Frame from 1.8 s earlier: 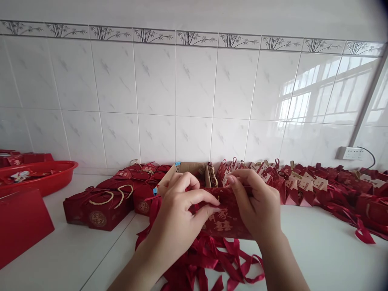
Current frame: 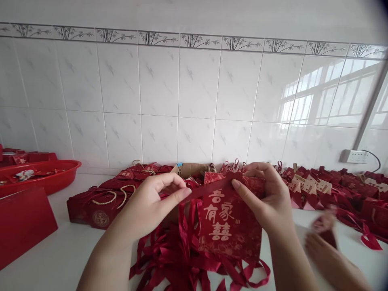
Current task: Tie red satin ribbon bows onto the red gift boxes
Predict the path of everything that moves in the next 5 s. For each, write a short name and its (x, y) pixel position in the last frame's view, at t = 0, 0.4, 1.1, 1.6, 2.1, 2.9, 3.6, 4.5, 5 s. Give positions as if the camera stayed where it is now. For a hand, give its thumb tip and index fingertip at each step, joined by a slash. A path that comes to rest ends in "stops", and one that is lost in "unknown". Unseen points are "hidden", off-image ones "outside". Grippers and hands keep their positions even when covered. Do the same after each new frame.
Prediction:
red gift box with gold characters: (230, 218) (232, 230) (216, 236) (215, 232) (213, 232) (221, 230) (229, 217) (225, 222) (258, 190)
red satin ribbon with flower clasp: (210, 188) (203, 200) (202, 228) (214, 216) (211, 217) (202, 203) (204, 208) (203, 200) (261, 155)
left hand: (191, 189)/(185, 198) (180, 203)/(172, 201) (216, 206)/(215, 203) (211, 208)/(216, 208) (212, 206)/(215, 213) (214, 206)/(222, 201) (215, 206)/(225, 210) (214, 199)/(219, 196) (174, 180)/(170, 162)
right hand: (236, 182)/(245, 175) (233, 193)/(239, 183) (229, 223)/(241, 234) (231, 223)/(241, 240) (230, 223)/(241, 239) (225, 209)/(230, 198) (226, 210)/(221, 199) (225, 207)/(219, 207) (265, 168)/(268, 170)

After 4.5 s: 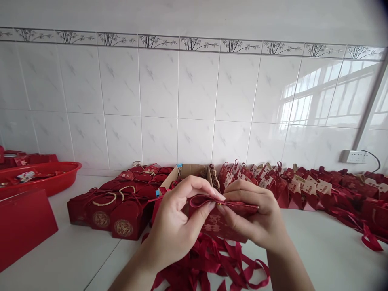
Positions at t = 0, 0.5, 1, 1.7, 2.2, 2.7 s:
red gift box with gold characters: (224, 221) (257, 190) (242, 213) stops
red satin ribbon with flower clasp: (202, 200) (260, 156) hidden hidden hidden hidden
plain red gift box: (24, 228) (24, 228) (24, 228) (24, 228) (98, 201) (129, 190)
left hand: (213, 199)/(218, 196) (173, 180)/(170, 162) (172, 178)/(175, 170) unknown
right hand: (223, 207)/(218, 206) (264, 168)/(267, 170) (247, 172)/(249, 175) unknown

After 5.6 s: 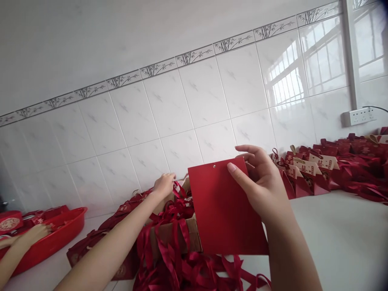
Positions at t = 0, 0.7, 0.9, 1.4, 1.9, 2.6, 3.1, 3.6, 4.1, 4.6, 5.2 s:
plain red gift box: (227, 210) (211, 219) (191, 236) (191, 229) (174, 244) (174, 242) (175, 241) (175, 241) (196, 226) (210, 218) (200, 231)
white wedding couple card: hidden (159, 185) (162, 186) (186, 207) (175, 219) (177, 221) (178, 221) (178, 221) (196, 208) (209, 202) (198, 212)
red satin ribbon with flower clasp: hidden hidden hidden hidden hidden hidden hidden hidden hidden outside (154, 264)
right hand: (230, 166)/(235, 153) (210, 177)/(214, 171) (188, 191)/(195, 184) (195, 180)/(202, 175) (192, 183)/(190, 177) (181, 193)/(188, 187) (184, 194)/(189, 189) (181, 197)/(187, 185) (190, 194)/(204, 182) (205, 189)/(217, 176) (192, 198)/(204, 182)

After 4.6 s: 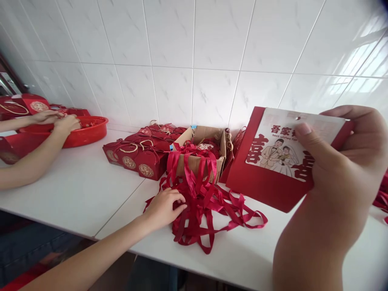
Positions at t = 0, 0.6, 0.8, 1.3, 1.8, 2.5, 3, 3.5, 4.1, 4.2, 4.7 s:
plain red gift box: (280, 160) (276, 166) (252, 189) (224, 194) (220, 195) (215, 194) (219, 194) (222, 194) (243, 156) (236, 156) (236, 160)
white wedding couple card: (289, 145) (281, 150) (256, 169) (224, 182) (222, 184) (217, 182) (221, 181) (224, 178) (258, 141) (248, 144) (243, 145)
red satin ribbon with flower clasp: (182, 209) (191, 176) (199, 137) (222, 124) (225, 122) (216, 126) (216, 123) (207, 118) (225, 120) (222, 118) (226, 122)
left hand: (185, 204)/(184, 206) (185, 161)/(185, 163) (200, 116)/(203, 116) (220, 120)/(229, 118) (221, 122)/(232, 122) (217, 118)/(217, 122) (231, 137)/(230, 109) (207, 120)/(218, 110) (225, 121)/(240, 115) (222, 120)/(238, 115) (225, 122)/(244, 113)
right hand: (298, 129)/(323, 120) (288, 133)/(307, 120) (262, 144)/(269, 115) (227, 166)/(230, 130) (224, 166)/(227, 127) (217, 167)/(221, 126) (222, 163)/(225, 122) (227, 159)/(231, 122) (271, 124)/(283, 119) (262, 126)/(274, 120) (251, 132)/(271, 117)

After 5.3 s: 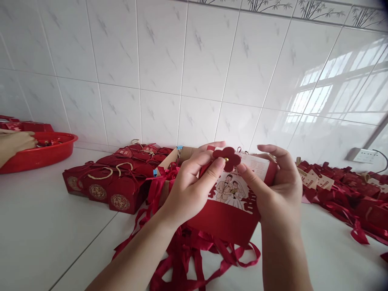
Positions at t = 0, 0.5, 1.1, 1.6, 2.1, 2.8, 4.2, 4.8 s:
plain red gift box: (232, 196) (246, 191) (248, 195) (242, 197) (236, 207) (241, 204) (239, 199) (253, 207)
white wedding couple card: (236, 183) (246, 184) (252, 192) (243, 192) (234, 203) (238, 201) (241, 199) (258, 206)
red satin ribbon with flower clasp: (226, 158) (232, 182) (217, 182) (208, 175) (208, 173) (214, 198) (215, 203) (219, 218)
left hand: (225, 162)/(238, 159) (212, 180)/(227, 187) (226, 178)/(212, 186) (215, 174)/(202, 168) (176, 152)/(173, 138) (198, 189)/(231, 180) (226, 190)/(247, 191) (238, 209)/(250, 218)
right hand: (240, 169)/(258, 151) (247, 184)/(267, 170) (242, 191)/(250, 177) (239, 187)/(254, 174) (241, 196)/(257, 182) (241, 198)/(255, 186) (250, 203)/(255, 215) (259, 214)/(269, 230)

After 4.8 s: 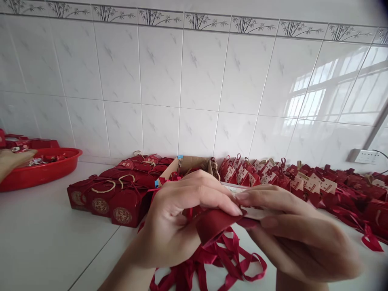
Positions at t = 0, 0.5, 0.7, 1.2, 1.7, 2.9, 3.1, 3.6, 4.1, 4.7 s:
plain red gift box: (246, 213) (246, 208) (244, 210) (234, 215) (227, 217) (244, 220) (260, 204) (252, 182) (246, 183) (218, 202)
white wedding couple card: (250, 212) (249, 206) (250, 204) (233, 213) (228, 209) (242, 200) (265, 187) (256, 174) (251, 174) (218, 190)
red satin ribbon with flower clasp: (215, 225) (216, 219) (216, 213) (220, 199) (218, 188) (244, 166) (283, 158) (279, 155) (275, 154) (228, 168)
left hand: (232, 216)/(242, 223) (229, 208)/(243, 218) (227, 205)/(241, 209) (227, 202)/(226, 175) (223, 188)/(214, 169) (204, 168)/(200, 161) (189, 161)/(188, 159) (190, 163)/(188, 159) (191, 164)/(190, 161) (185, 161)/(186, 160)
right hand: (253, 220)/(259, 234) (251, 215)/(253, 225) (250, 210)/(252, 218) (241, 205)/(255, 207) (230, 194)/(243, 191) (232, 185)/(238, 180) (271, 165)/(281, 165) (277, 161)/(282, 156) (272, 160)/(277, 155) (232, 169)/(231, 167)

